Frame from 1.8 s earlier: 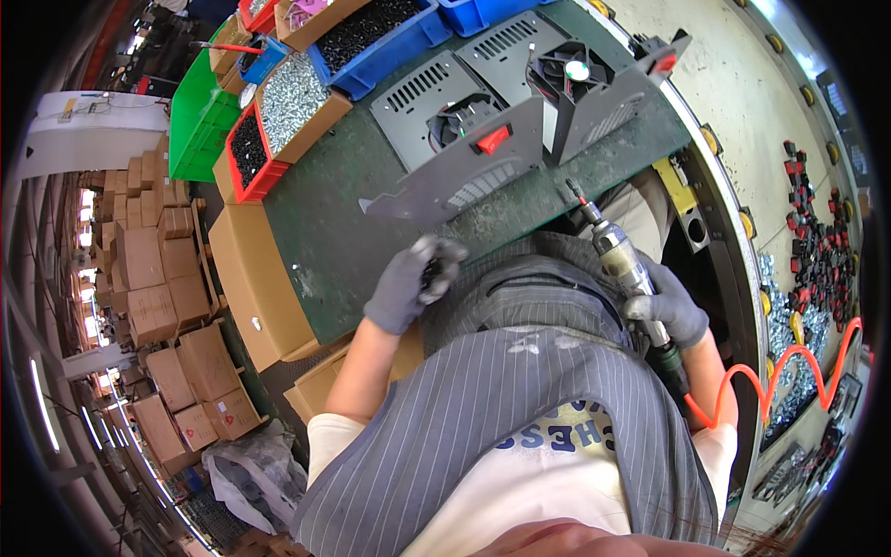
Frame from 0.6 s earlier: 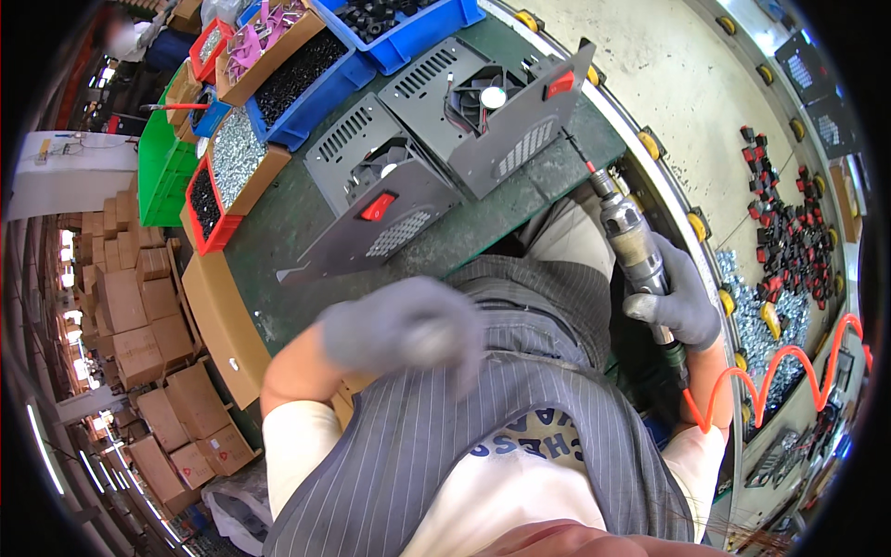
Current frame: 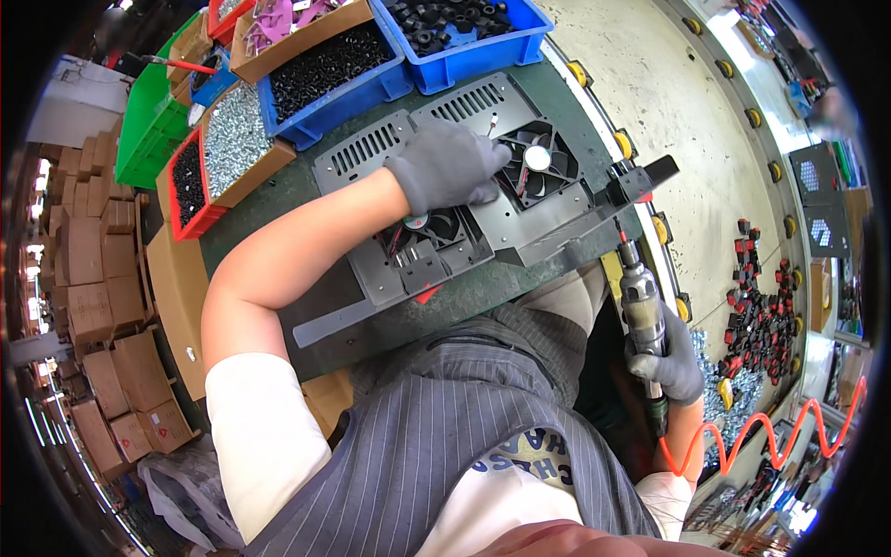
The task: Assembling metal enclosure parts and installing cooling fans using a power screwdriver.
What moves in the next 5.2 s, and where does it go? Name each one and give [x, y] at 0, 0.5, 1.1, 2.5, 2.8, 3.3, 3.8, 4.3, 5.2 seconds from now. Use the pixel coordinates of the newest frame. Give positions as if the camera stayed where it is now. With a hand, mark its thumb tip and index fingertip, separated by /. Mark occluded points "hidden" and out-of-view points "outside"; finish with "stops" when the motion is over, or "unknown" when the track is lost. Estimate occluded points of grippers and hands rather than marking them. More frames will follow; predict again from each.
pneumatic screwdriver with orange coiled hose: [642, 309] [657, 322] [662, 331] [589, 340] [554, 340] [632, 390] [580, 370] [574, 357] [617, 351]
gray L-shaped metal panel with red switch: [550, 202] [550, 202] [550, 202] [550, 202] [550, 202] [550, 202] [556, 209] [559, 209] [593, 259]
black cooling fan: [535, 162] [553, 227] [553, 233] hidden hidden hidden hidden hidden hidden
handful of small black screws: hidden hidden hidden [455, 142] [421, 171] hidden hidden hidden [444, 152]
left hand: [491, 183]/[485, 163] [558, 204]/[542, 206] [576, 201]/[559, 213] [476, 87]/[520, 118] [459, 105]/[505, 137] [528, 188]/[527, 170] [486, 223]/[497, 194] [482, 202]/[485, 183] [483, 117]/[510, 124]
right hand: [633, 369]/[631, 309] [652, 375]/[640, 317] [653, 373]/[646, 322] [572, 441]/[579, 331] [535, 443]/[534, 317] [614, 475]/[605, 368] [575, 422]/[571, 360] [566, 408]/[565, 352] [604, 440]/[593, 337]

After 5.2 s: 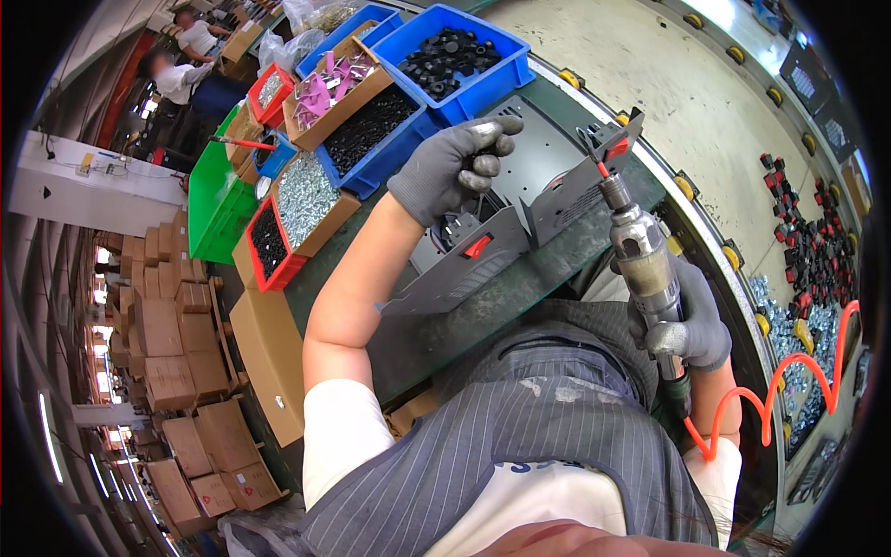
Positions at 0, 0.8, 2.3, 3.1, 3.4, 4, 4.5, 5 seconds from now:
pneumatic screwdriver with orange coiled hose: [646, 267] [601, 255] [616, 314] [655, 306] [681, 278] [634, 270] [663, 295] [653, 282]
handful of small black screws: [471, 162] [454, 146] hidden hidden hidden hidden hidden hidden
left hand: [489, 128]/[512, 128] [466, 99]/[509, 110] [532, 200]/[533, 193] [496, 160]/[515, 163] [501, 109]/[511, 149] [547, 115]/[540, 164] [548, 96]/[565, 128] [559, 192]/[567, 191]
right hand: [656, 347]/[629, 272] [615, 335]/[587, 256] [616, 353]/[606, 312] [652, 350]/[648, 305] [680, 336]/[664, 272] [644, 349]/[621, 263] [667, 368]/[649, 275] [652, 317]/[647, 274]

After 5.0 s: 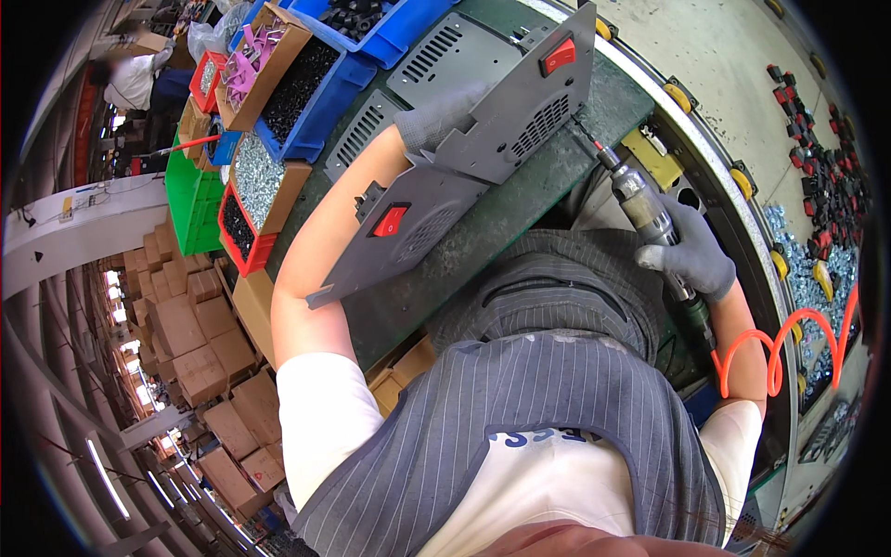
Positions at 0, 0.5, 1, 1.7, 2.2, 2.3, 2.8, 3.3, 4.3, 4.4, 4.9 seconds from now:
pneumatic screwdriver with orange coiled hose: [646, 216] [648, 196] [587, 241] [507, 268] [585, 286] [609, 273] [629, 287] [606, 274] [616, 261] [617, 258] [618, 244]
black cooling fan: [400, 176] [400, 176] [400, 176] [400, 176] [400, 176] [400, 176] [407, 170] [331, 174] [419, 207] [413, 218] [406, 216]
left hand: [515, 117]/[529, 112] [483, 80]/[501, 82] [364, 66]/[408, 59] [307, 128]/[373, 118] [328, 218]/[351, 228] [373, 253]/[388, 260] [401, 206]/[392, 188] [344, 180]/[343, 171] [443, 163]/[460, 170] [443, 164]/[462, 168] [368, 165]/[393, 153]
right hand: [645, 262]/[638, 204] [655, 248]/[648, 201] [597, 344]/[576, 228] [518, 375]/[500, 254] [598, 390]/[568, 262] [617, 369]/[592, 260] [629, 348]/[619, 262] [599, 338]/[603, 260] [602, 315]/[622, 260] [600, 314]/[621, 254] [612, 318]/[621, 244]

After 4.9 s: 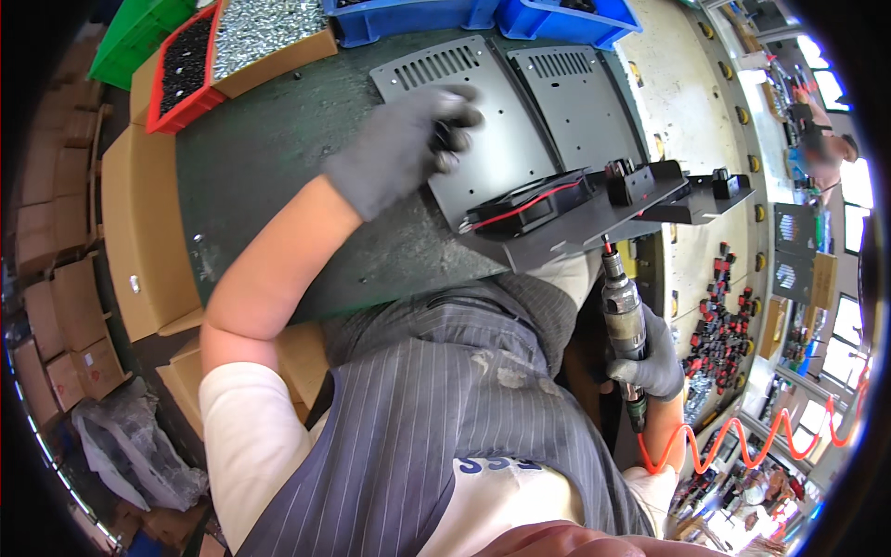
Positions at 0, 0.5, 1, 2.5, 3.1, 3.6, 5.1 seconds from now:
pneumatic screwdriver with orange coiled hose: [624, 320] [509, 340] [496, 347] [557, 354] [530, 352] [516, 345] [527, 319]
gray L-shaped metal panel with red switch: [536, 202] [536, 202] [536, 202] [523, 179] [529, 189] [529, 189] [505, 170]
handful of small black screws: [445, 135] [364, 220] [383, 264] hidden [374, 234] [392, 258] hidden
left hand: [465, 109]/[484, 116] [366, 189]/[396, 180] [386, 232]/[421, 231] [479, 236]/[475, 209] [383, 196]/[412, 190] [408, 220]/[419, 211] [430, 194]/[445, 178]
right hand: [611, 374]/[612, 317] [513, 397]/[498, 332] [500, 403]/[481, 342] [560, 403]/[531, 329] [534, 408]/[519, 342] [520, 404]/[503, 331] [518, 360]/[518, 304]

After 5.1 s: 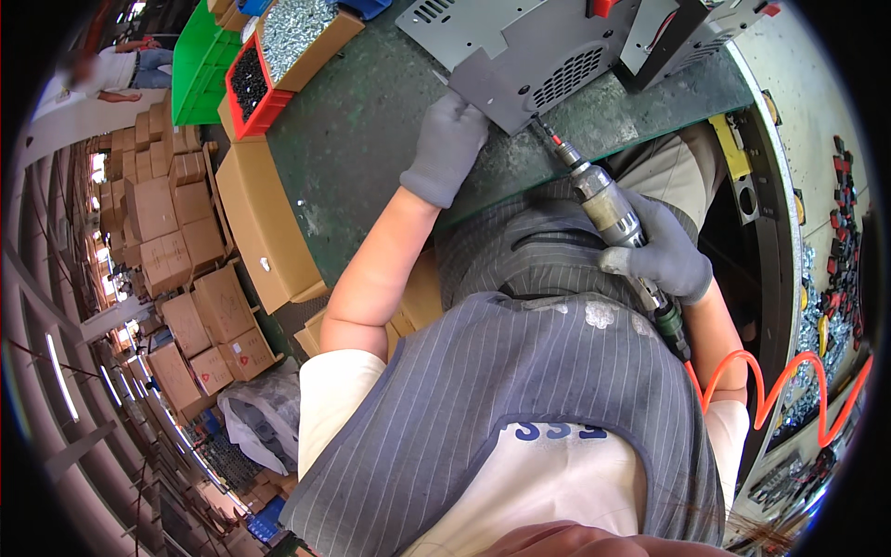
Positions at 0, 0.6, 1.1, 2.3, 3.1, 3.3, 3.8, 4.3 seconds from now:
pneumatic screwdriver with orange coiled hose: [613, 216] [614, 253] [623, 256] [672, 187] [671, 187] [685, 226] [771, 305] [777, 234]
left hand: [477, 106]/[492, 90] [487, 156]/[502, 139] [521, 140]/[544, 153] [553, 90]/[555, 61] outside outside outside [410, 15]/outside
right hand: [606, 264]/[603, 203] [615, 320]/[607, 252] [620, 323]/[611, 247] [669, 242]/[663, 178] [672, 244]/[665, 180] [680, 281]/[680, 215] [767, 287]/[760, 285] [795, 251]/[763, 234]

